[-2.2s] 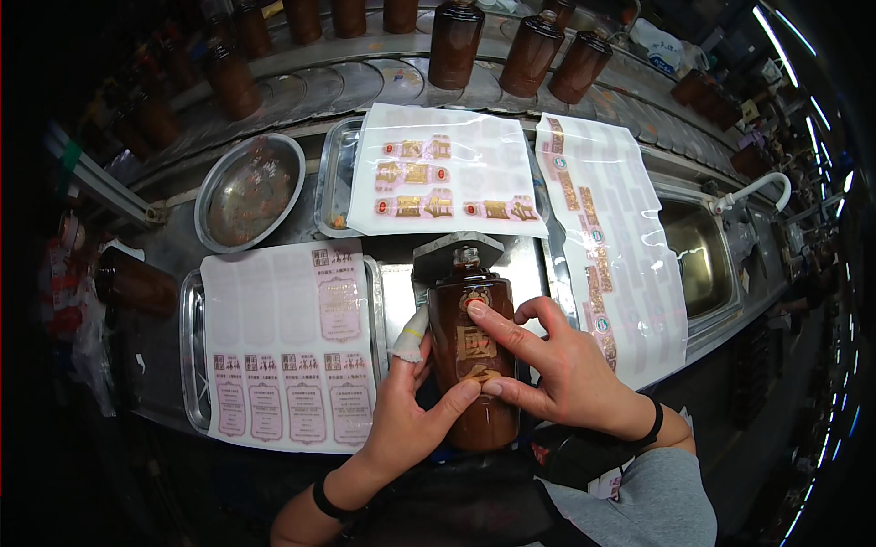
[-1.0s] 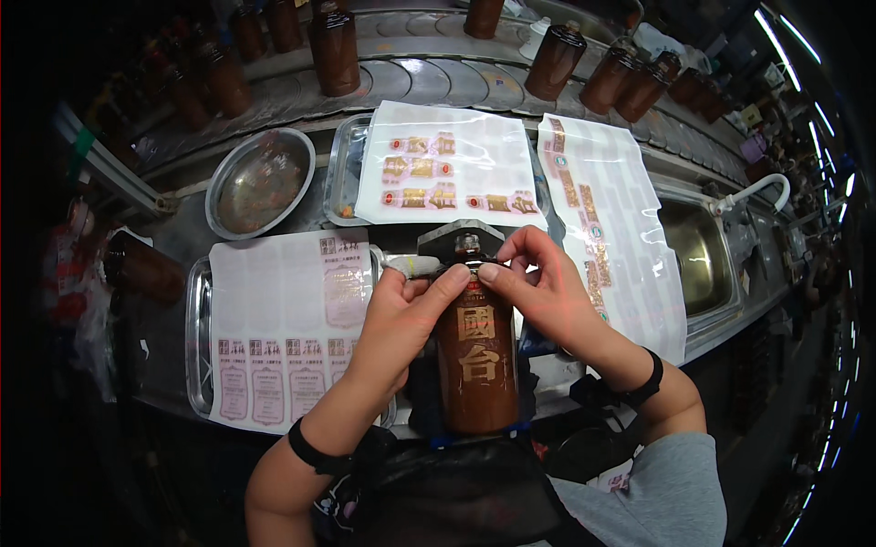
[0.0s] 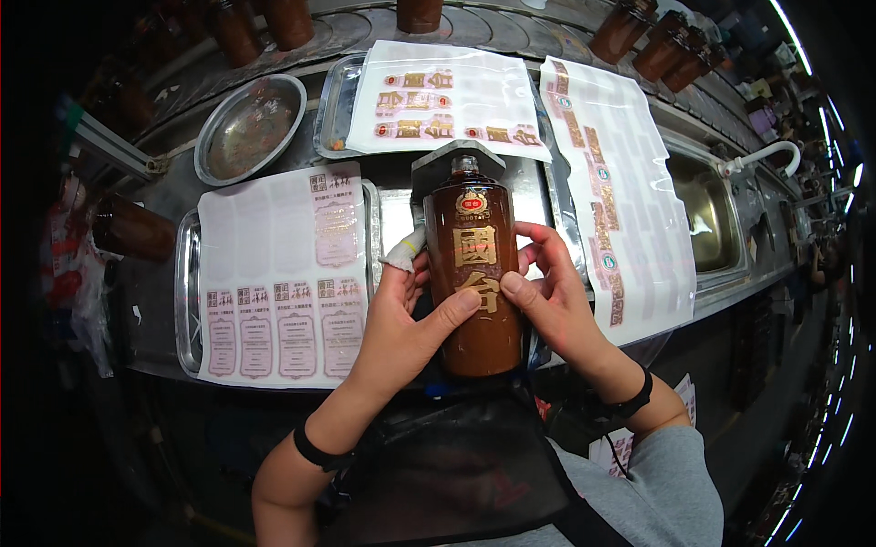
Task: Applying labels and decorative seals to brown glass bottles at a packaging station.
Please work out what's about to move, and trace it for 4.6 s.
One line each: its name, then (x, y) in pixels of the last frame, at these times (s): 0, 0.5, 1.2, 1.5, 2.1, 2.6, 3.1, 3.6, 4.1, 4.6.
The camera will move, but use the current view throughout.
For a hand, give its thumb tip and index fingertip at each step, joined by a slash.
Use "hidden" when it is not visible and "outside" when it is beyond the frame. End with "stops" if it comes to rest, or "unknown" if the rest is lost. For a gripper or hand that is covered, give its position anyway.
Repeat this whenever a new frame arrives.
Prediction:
blue squeegee card: hidden hidden hidden hidden hidden (565, 227) (504, 168) (474, 364) (493, 318) (544, 276)
left hand: (475, 296)/(435, 231) (477, 293)/(436, 229) (472, 271)/(432, 215) (465, 228)/(433, 202) (473, 220)/(436, 198) (486, 317)/(431, 242) (489, 321)/(435, 242) (433, 325)/(430, 253) (453, 295)/(436, 250) (457, 296)/(426, 248)
right hand: (503, 282)/(514, 229) (503, 281)/(515, 226) (510, 247)/(526, 208) (486, 238)/(514, 198) (487, 227)/(510, 195) (567, 208)/(565, 196) (490, 169)/(487, 138) (490, 374)/(475, 362) (499, 349)/(502, 334) (535, 265)/(554, 256)

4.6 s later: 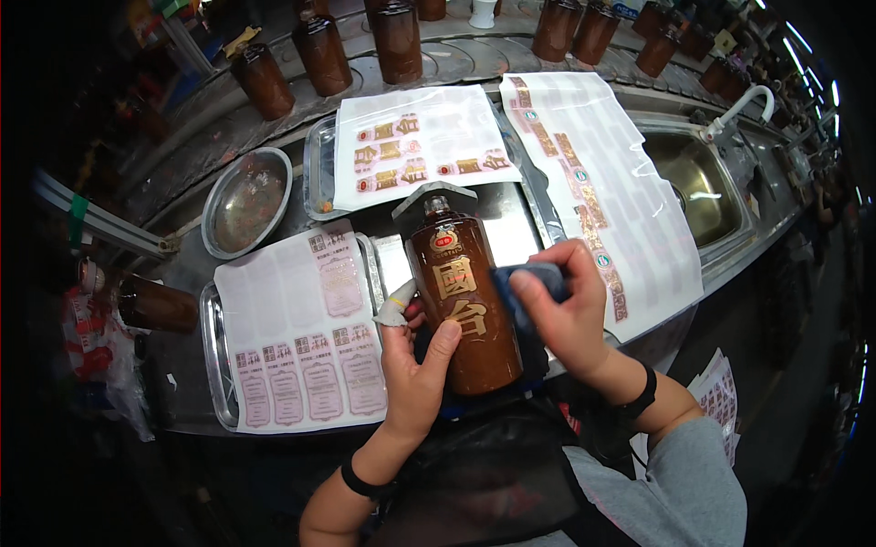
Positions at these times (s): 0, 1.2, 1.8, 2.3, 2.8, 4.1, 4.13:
blue squeegee card: (528, 290) (466, 224) (497, 364) (539, 293) (617, 251) (707, 371) (696, 371)
gold decal strip with round green seal: (579, 175) (579, 175) (579, 175) (579, 175) (579, 175) (536, 318) (531, 327)
left hand: (452, 324)/(419, 286) (468, 353)/(462, 310) (448, 328)/(418, 284) (481, 318)/(415, 275) (408, 357)/(373, 316) (427, 391)/(388, 315) (426, 393)/(389, 321)
right hand: (517, 282)/(535, 269) (472, 242)/(472, 224) (499, 371)/(498, 354) (529, 284)/(542, 272) (597, 216)/(618, 211) (685, 261)/(664, 246) (667, 273)/(650, 261)

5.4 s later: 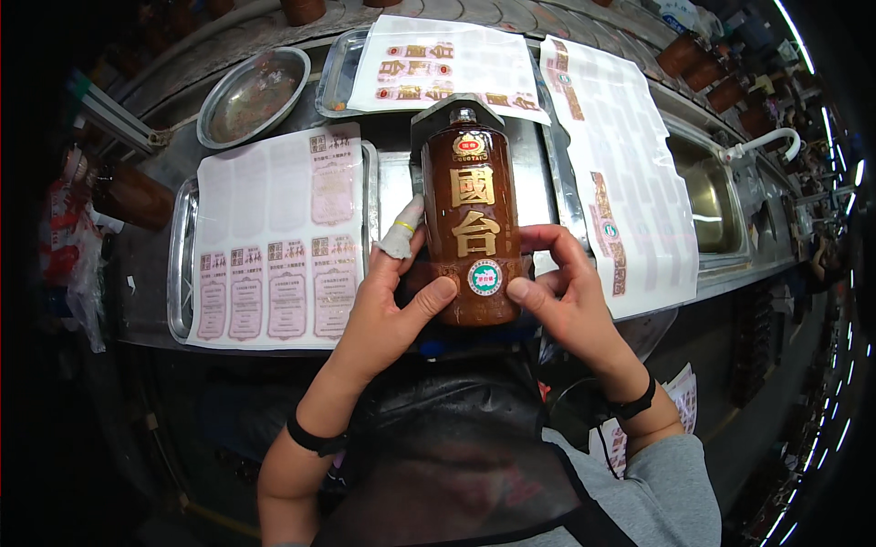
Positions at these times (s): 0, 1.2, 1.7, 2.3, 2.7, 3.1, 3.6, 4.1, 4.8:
left hand: (451, 282)/(414, 204) (449, 284)/(419, 208) (461, 288)/(418, 207) (468, 287)/(422, 207) (468, 287)/(420, 208) (466, 283)/(421, 209) (469, 289)/(419, 210) (444, 288)/(413, 220) (453, 306)/(414, 222)
right hand: (517, 281)/(527, 236) (512, 275)/(517, 235) (515, 266)/(512, 233) (507, 270)/(510, 237) (510, 268)/(513, 235) (497, 283)/(514, 240) (502, 290)/(514, 238) (524, 283)/(517, 234) (513, 302)/(512, 241)

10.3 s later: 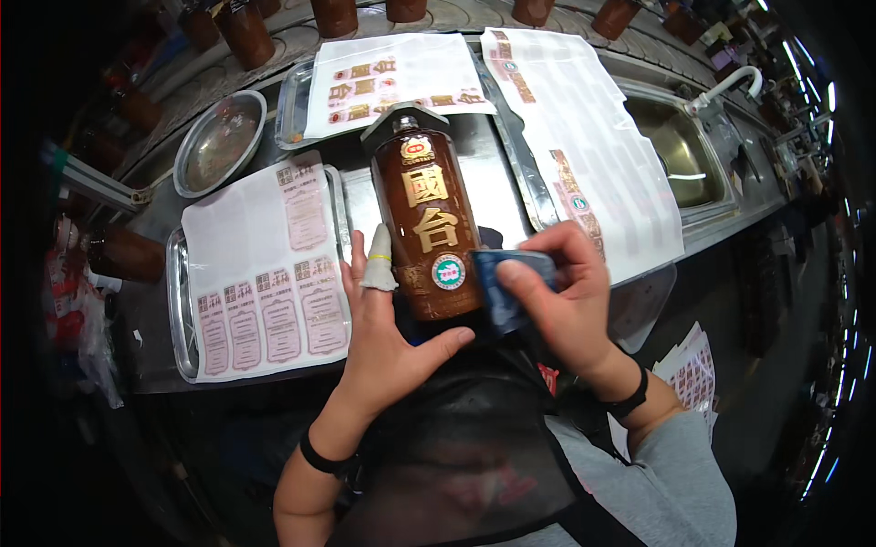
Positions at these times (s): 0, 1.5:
blue squeegee card: (512, 284) (545, 310)
left hand: (461, 333)/(387, 232) (477, 335)/(484, 299)
right hand: (508, 259)/(524, 248) (549, 263)/(539, 259)

